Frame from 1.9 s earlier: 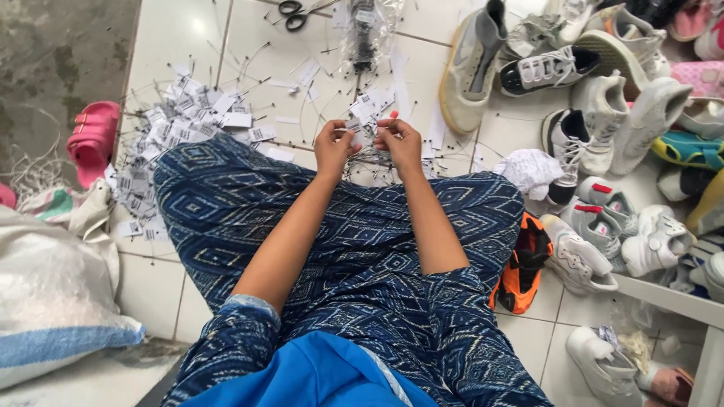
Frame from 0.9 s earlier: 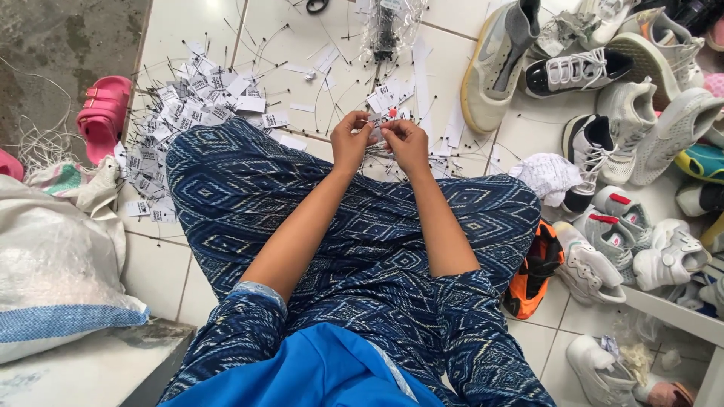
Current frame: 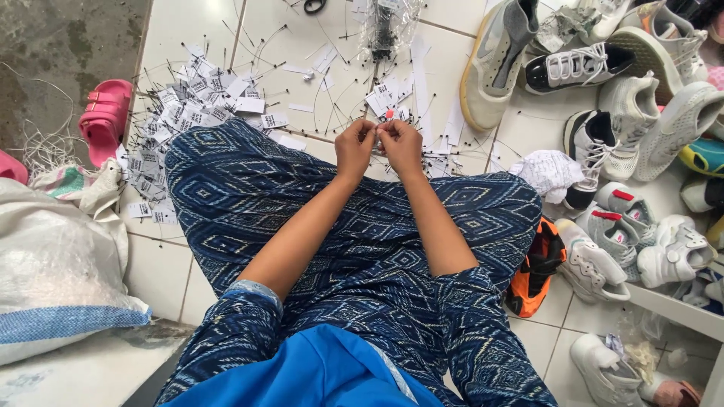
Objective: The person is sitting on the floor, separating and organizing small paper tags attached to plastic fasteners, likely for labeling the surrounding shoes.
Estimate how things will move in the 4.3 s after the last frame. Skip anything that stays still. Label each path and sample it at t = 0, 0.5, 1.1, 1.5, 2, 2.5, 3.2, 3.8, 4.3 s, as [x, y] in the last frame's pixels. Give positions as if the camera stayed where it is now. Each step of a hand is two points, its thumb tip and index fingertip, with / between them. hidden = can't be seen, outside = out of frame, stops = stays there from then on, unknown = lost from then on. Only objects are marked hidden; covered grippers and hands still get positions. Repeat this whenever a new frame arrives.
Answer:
thin black-tipped plastic fastener: hidden hidden hidden hidden hidden [415, 122] [406, 125] [426, 127] [436, 115]
left hand: [371, 130]/[376, 129] [371, 129]/[373, 132] [375, 130]/[373, 132] [377, 130]/[373, 131] [363, 122]/[360, 124] [367, 125]/[365, 127] [406, 167]/[401, 160] [406, 164]/[403, 160] [406, 158]/[400, 156]
right hand: [379, 131]/[378, 130] [378, 131]/[376, 129] [377, 132]/[377, 130] [377, 132]/[378, 132] [431, 112]/[428, 110] [415, 122]/[423, 124] [407, 124]/[409, 123] [430, 121]/[432, 120] [441, 106]/[442, 109]

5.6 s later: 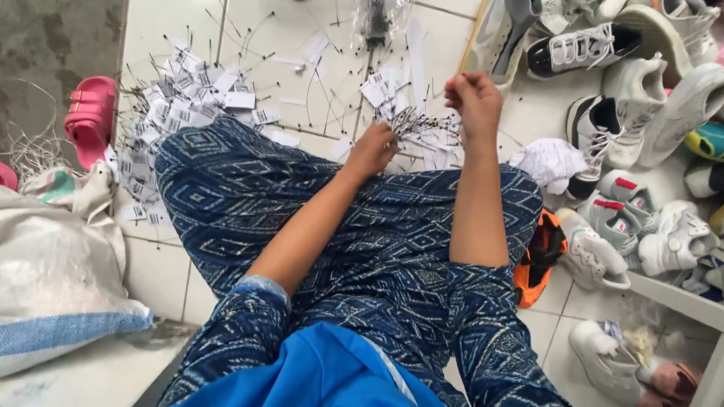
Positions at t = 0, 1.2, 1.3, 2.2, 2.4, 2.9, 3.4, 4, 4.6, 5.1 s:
white barcode paper tag: hidden [384, 126] [388, 134] [397, 165] [388, 140] [372, 121] [373, 121] [375, 121] [376, 122] [387, 111]
thin black-tipped plastic fastener: [446, 93] [394, 119] [396, 114] [388, 117] [405, 101] [374, 112] [375, 113] [376, 112] stops
left hand: [399, 148]/[394, 148] [380, 109]/[378, 106] [392, 120]/[389, 115] [411, 158]/[410, 151] [397, 129]/[392, 125] [369, 112]/[369, 108] [369, 113]/[371, 109] [369, 115]/[372, 111] [373, 118]/[378, 113] [374, 124]/[385, 110]
right hand: [457, 77]/[458, 78] [396, 128]/[400, 120] [404, 107]/[402, 107] [388, 115]/[388, 109] [414, 94]/[414, 90] [376, 116]/[377, 113] [379, 115]/[378, 116] [378, 115]/[379, 117] [380, 119]/[376, 116] [387, 119]/[387, 102]

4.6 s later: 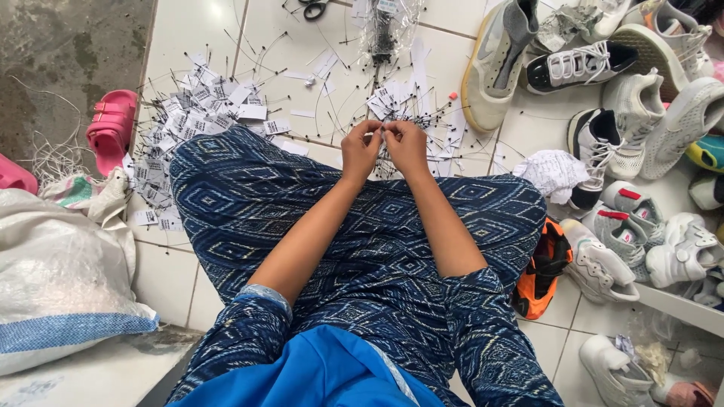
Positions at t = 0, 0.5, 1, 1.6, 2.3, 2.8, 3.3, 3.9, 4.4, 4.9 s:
white barcode paper tag: [381, 135] [391, 124] [384, 135] [390, 127] [209, 72] hidden hidden hidden hidden hidden
white barcode paper tag: [344, 159] [344, 159] [344, 159] [344, 159] [344, 159] [344, 159] [354, 151] [363, 144] stops
thin black-tipped plastic fastener: [382, 128] [386, 127] [382, 124] [388, 122] [177, 67] hidden hidden hidden hidden hidden
left hand: [378, 130]/[383, 126] [379, 136]/[389, 123] [355, 119]/[357, 103] [387, 130]/[384, 116] [191, 67]/[175, 45] [191, 156]/[178, 147] [286, 91]/[278, 68] [354, 147]/[356, 131] [359, 140]/[357, 132] [361, 140]/[361, 132]
right hand: [385, 132]/[381, 128] [391, 131]/[392, 115] [393, 130]/[389, 125] [396, 133]/[393, 119] [389, 136]/[388, 124] [362, 166]/[354, 139] [367, 155]/[358, 149] [368, 145]/[362, 133] [373, 139]/[368, 130] [369, 138]/[369, 125]

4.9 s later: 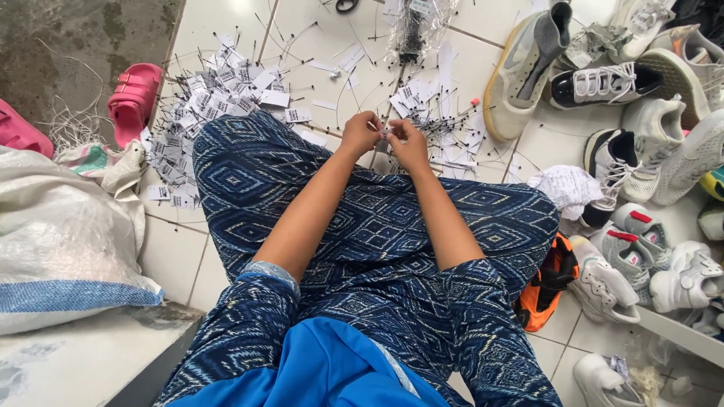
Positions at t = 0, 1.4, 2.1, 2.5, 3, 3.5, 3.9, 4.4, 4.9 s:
white barcode paper tag: [384, 138] [377, 140] [387, 143] [391, 147] [406, 132] [405, 128] [398, 120] [388, 114] [390, 115]
left hand: [380, 136]/[380, 128] [358, 95]/[347, 77] [337, 104]/[337, 93] [346, 106]/[346, 102] [347, 109]/[350, 106] [350, 111]/[352, 109] [395, 114]/[388, 110] [385, 121]/[381, 117] [387, 122]/[384, 117]
right hand: [388, 135]/[390, 122] [377, 139]/[375, 130] [384, 143]/[382, 135] [395, 144]/[394, 135] [404, 137]/[406, 125] [403, 133]/[407, 121] [400, 133]/[408, 115] [438, 127]/[455, 108] [450, 123]/[459, 120]

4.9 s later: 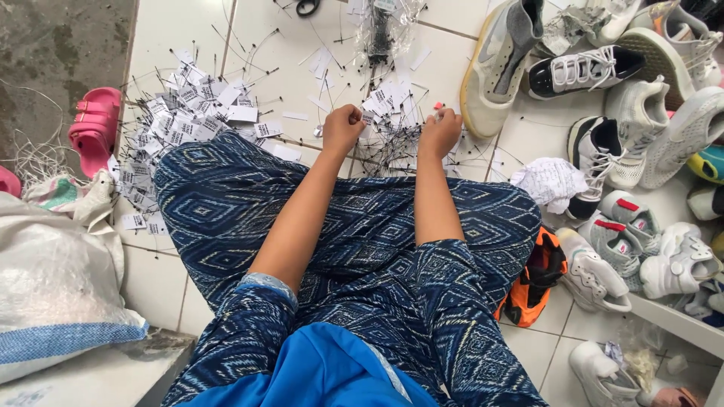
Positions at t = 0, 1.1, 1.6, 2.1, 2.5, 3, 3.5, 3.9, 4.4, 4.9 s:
thin black-tipped plastic fastener: [437, 116] [447, 117] [452, 122] [429, 127] [421, 122] [418, 117] [416, 111] [414, 110] [414, 110] [415, 104]
left hand: [365, 124]/[361, 119] [363, 125]/[360, 120] [359, 131]/[354, 126] [365, 157]/[367, 156] [367, 156]/[368, 151] [374, 146]/[372, 142] [359, 122]/[359, 118] [355, 127]/[350, 118] [379, 134]/[379, 129] [362, 93]/[357, 89]
right hand: [430, 120]/[439, 116] [447, 114]/[449, 112] [450, 120]/[451, 118] [429, 126]/[429, 123] [421, 120]/[421, 118] [419, 116]/[419, 114] [416, 111]/[416, 108] [414, 109]/[414, 106] [415, 108]/[415, 105] [415, 101]/[415, 100]

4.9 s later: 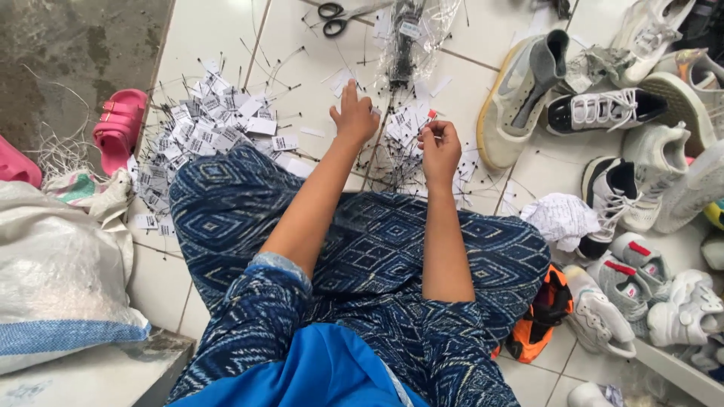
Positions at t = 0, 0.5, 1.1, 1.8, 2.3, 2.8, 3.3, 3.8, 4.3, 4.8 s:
left hand: [376, 114]/[371, 110] [397, 116]/[391, 104] [290, 67]/[299, 51] [272, 66]/[282, 65] [371, 96]/[369, 93] [289, 74]/[296, 46] [276, 97]/[278, 92] [395, 139]/[398, 137] [270, 86]/[267, 77] [277, 85]/[277, 81]

